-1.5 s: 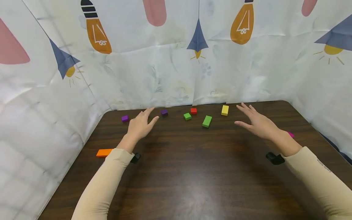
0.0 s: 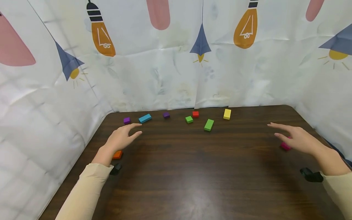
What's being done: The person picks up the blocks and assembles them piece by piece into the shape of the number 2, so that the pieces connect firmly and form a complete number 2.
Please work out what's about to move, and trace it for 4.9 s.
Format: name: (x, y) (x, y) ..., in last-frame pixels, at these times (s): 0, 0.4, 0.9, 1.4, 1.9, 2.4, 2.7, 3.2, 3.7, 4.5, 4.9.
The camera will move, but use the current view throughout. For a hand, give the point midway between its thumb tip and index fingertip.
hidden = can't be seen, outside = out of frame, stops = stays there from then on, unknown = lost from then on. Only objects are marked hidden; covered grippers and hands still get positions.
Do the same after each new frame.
long orange block: (115, 155) (115, 155) (115, 155) (115, 155) (115, 155) (114, 154) (114, 154) (115, 153) (122, 149) (136, 146) (141, 147)
magenta block: (286, 146) (286, 146) (286, 146) (286, 146) (286, 146) (288, 144) (288, 143) (290, 143) (287, 141) (279, 141) (273, 141)
left hand: (135, 129) (130, 133) (121, 137) (119, 147) (114, 156) (111, 158) (110, 158) (111, 157) (119, 153) (134, 149) (139, 149)
right hand: (268, 130) (274, 133) (281, 137) (286, 141) (286, 146) (282, 147) (282, 146) (282, 145) (276, 143) (268, 142) (262, 143)

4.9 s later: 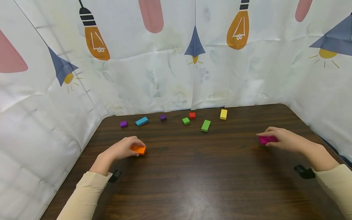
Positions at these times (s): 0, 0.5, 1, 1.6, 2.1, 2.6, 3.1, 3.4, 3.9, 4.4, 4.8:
long orange block: (137, 150) (142, 150) (147, 153) (153, 155) (158, 157) (162, 161) (169, 167) (172, 169) (177, 171) (182, 171) (185, 169)
magenta block: (268, 140) (263, 142) (257, 144) (252, 148) (245, 151) (239, 155) (233, 159) (229, 162) (224, 164) (220, 166) (217, 165)
left hand: (136, 153) (141, 154) (146, 156) (150, 159) (156, 161) (160, 165) (167, 170) (170, 173) (175, 175) (180, 174) (182, 172)
right hand: (258, 142) (253, 144) (248, 147) (242, 150) (236, 155) (230, 158) (224, 161) (220, 164) (215, 167) (211, 168) (208, 168)

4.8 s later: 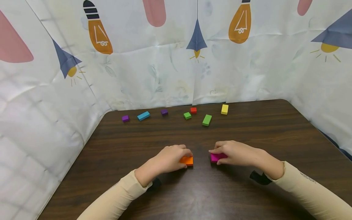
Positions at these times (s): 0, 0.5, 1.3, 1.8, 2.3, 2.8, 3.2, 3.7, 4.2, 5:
long orange block: (186, 161) (189, 161) (192, 161) (194, 161) (193, 161) (190, 161) stops
magenta block: (218, 158) (215, 158) (212, 158) stops
left hand: (184, 164) (187, 164) (190, 165) (192, 165) (191, 165) (184, 165) (177, 166) stops
right hand: (209, 161) (207, 161) (204, 162) (203, 163) (202, 164) (202, 164) (208, 163) (215, 163) (213, 162) (212, 162)

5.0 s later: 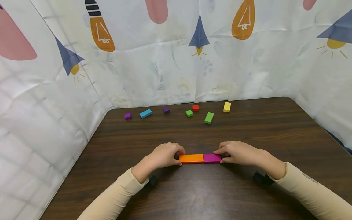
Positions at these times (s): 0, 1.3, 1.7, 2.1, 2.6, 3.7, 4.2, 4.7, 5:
left hand: (177, 163) (183, 143) (187, 132) (191, 124) (196, 120) (204, 117) (205, 118) (203, 117) (202, 116)

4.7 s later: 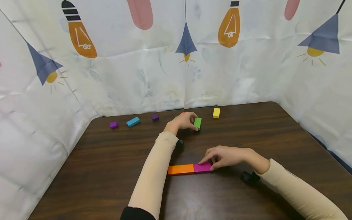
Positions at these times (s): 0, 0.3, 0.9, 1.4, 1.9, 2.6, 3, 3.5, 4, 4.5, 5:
long green block: (197, 123) (196, 122) (191, 126) (186, 131) (182, 137) (179, 144) (177, 146) (176, 150) (175, 153) stops
left hand: (192, 123) (192, 122) (186, 126) (181, 131) (177, 137) (173, 144) (172, 147) (171, 151) (170, 155) stops

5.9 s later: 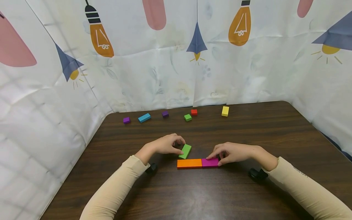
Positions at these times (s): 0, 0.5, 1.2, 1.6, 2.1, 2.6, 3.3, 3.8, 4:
left hand: (178, 151) (178, 150) (174, 151) (173, 158) (175, 162) stops
right hand: (208, 164) (209, 164) (210, 147) (211, 131) (218, 115) (222, 111) stops

